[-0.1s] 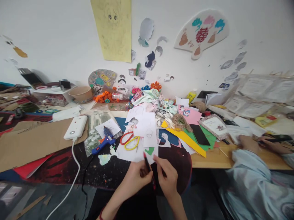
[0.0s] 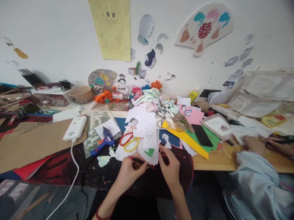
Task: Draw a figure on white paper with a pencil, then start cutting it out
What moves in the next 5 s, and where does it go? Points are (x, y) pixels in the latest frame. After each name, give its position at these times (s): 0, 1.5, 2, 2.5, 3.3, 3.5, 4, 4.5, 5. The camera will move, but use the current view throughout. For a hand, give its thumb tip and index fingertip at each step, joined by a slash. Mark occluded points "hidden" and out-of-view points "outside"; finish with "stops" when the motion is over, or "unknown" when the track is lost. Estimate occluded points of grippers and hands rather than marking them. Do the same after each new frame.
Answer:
black and red mechanical pencil: (141, 162) (145, 144) stops
left hand: (147, 162)/(145, 165) (147, 142)/(150, 136) (147, 142)/(150, 136) stops
right hand: (160, 154)/(158, 146) (150, 144)/(150, 133) (150, 144)/(150, 132) (150, 142)/(154, 130) stops

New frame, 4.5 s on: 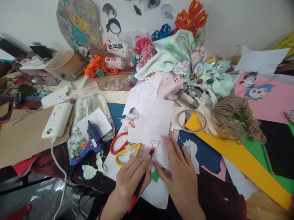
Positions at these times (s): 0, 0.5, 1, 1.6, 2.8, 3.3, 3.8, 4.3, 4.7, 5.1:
black and red mechanical pencil: (141, 180) (140, 181) (141, 180) (141, 188) outside (182, 162) (180, 161) (179, 159) stops
left hand: (148, 168)/(155, 160) (149, 170)/(155, 164) (149, 169)/(156, 164) (150, 173)/(153, 169) outside (145, 170)/(152, 162) (146, 167)/(151, 159) stops
right hand: (156, 158)/(165, 138) (156, 158)/(164, 138) (157, 158)/(164, 138) (171, 163)/(175, 146) (159, 195)/(149, 193) (157, 143)/(162, 142) (157, 142)/(160, 157) stops

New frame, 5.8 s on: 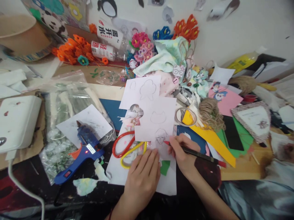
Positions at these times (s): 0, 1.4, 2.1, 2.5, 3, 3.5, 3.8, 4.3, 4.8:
black and red mechanical pencil: (195, 153) (189, 159) (189, 159) (188, 159) (191, 160) (191, 160) (191, 159) (191, 159) (189, 160)
right hand: (171, 136)/(175, 149) (166, 142)/(166, 154) (166, 141)/(166, 152) (166, 141)/(167, 153) (170, 141)/(169, 152) (169, 141)/(168, 152) (169, 141)/(169, 152) (170, 141)/(169, 153) (166, 141)/(167, 153)

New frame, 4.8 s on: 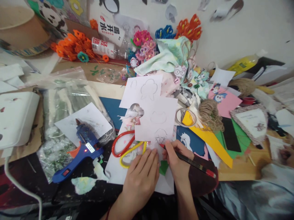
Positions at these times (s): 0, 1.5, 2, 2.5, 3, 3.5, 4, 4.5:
black and red mechanical pencil: (188, 160) (191, 166) (189, 163) (190, 163) (196, 168) (189, 163) stops
right hand: (166, 141)/(167, 153) (170, 145)/(169, 157) (169, 144)/(168, 155) (169, 144)/(168, 154) (173, 144)/(172, 156) (167, 143)/(167, 155) stops

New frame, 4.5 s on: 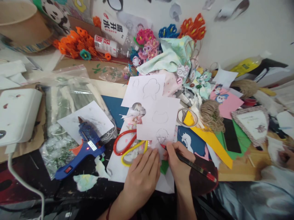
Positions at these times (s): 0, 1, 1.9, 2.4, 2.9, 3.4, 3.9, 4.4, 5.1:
black and red mechanical pencil: (189, 163) (190, 162) (190, 162) (190, 163) (190, 164) (195, 167) (190, 164) (198, 170) (190, 166)
right hand: (168, 143)/(167, 154) (170, 143)/(169, 154) (170, 143)/(168, 154) (169, 143)/(168, 154) (168, 144)/(168, 155) (174, 145)/(173, 157) (169, 145)/(168, 156) (177, 144)/(175, 157) (170, 146)/(169, 156)

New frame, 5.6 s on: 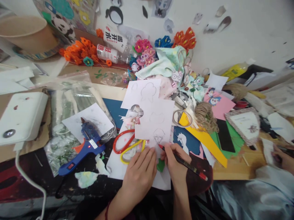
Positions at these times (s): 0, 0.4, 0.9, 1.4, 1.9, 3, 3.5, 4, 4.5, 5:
black and red mechanical pencil: (183, 162) (185, 163) (192, 188) (177, 175) (175, 175) (174, 176) (178, 175) stops
right hand: (165, 144)/(165, 154) (167, 144)/(166, 155) (175, 164)/(180, 163) (164, 150)/(162, 160) (164, 149)/(160, 159) (162, 149)/(160, 158) (167, 149)/(163, 158) stops

